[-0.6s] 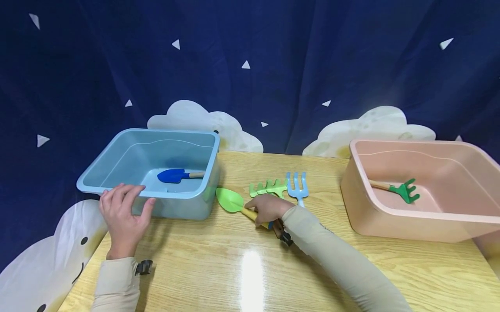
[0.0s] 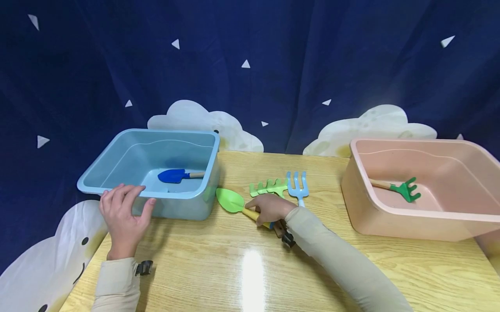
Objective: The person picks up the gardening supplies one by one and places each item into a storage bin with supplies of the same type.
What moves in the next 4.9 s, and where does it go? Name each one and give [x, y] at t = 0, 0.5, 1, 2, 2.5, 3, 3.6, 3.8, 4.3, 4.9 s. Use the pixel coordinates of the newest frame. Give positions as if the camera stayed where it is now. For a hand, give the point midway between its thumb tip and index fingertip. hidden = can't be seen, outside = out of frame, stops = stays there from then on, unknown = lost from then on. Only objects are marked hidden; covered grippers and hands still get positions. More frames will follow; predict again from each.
light green trowel with yellow handle: [244, 210] [244, 210] [245, 211] [244, 208] [255, 189] [259, 161] [238, 141] [233, 140] [221, 144] [191, 148]
right hand: [252, 215] [253, 215] [256, 216] [258, 213] [267, 197] [269, 172] [252, 152] [246, 149] [237, 150] [210, 153]

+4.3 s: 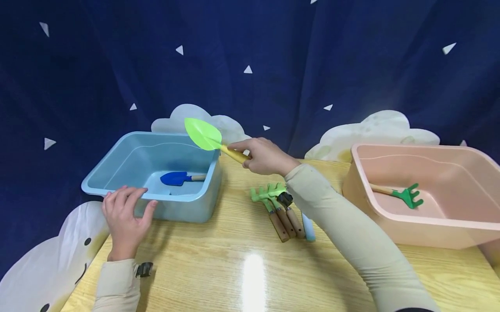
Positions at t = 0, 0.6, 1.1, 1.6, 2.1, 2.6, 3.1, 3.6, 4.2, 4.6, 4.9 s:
light green trowel with yellow handle: [223, 148] [193, 151] [180, 149] [175, 151] [167, 155] [165, 154] [166, 156] [179, 188] stops
right hand: [238, 154] [212, 157] [200, 154] [196, 154] [188, 158] [186, 157] [187, 159] [187, 155] [210, 156] [221, 161] [231, 160]

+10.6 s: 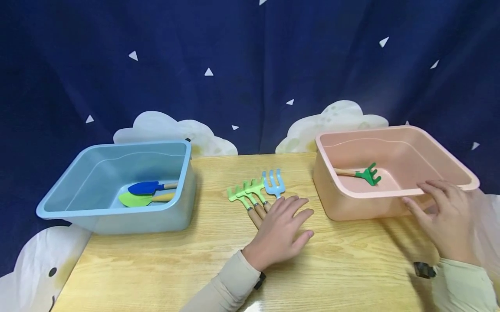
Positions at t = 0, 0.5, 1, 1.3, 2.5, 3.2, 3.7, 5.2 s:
light green rake with wooden handle: [250, 208] [250, 208] [250, 208] [250, 208] [250, 208] [248, 207] [245, 206] [233, 195]
left hand: [315, 220] [299, 229] [275, 220] [273, 216] [253, 210] [261, 220] [258, 220] [234, 202]

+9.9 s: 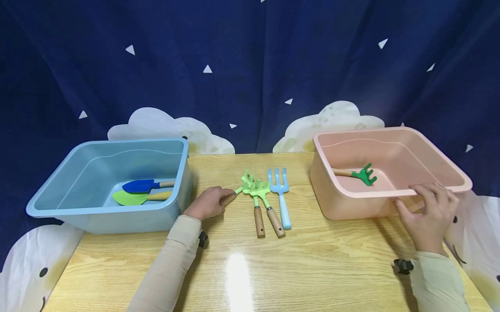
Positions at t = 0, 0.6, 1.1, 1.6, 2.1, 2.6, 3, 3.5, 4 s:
light green rake with wooden handle: [235, 192] [235, 193] [234, 194] [232, 187] [236, 177] [247, 175] [256, 172] [271, 158] [288, 143]
left hand: [231, 201] [233, 202] [228, 199] [229, 190] [233, 184] [242, 183] [250, 179] [263, 165] [280, 151]

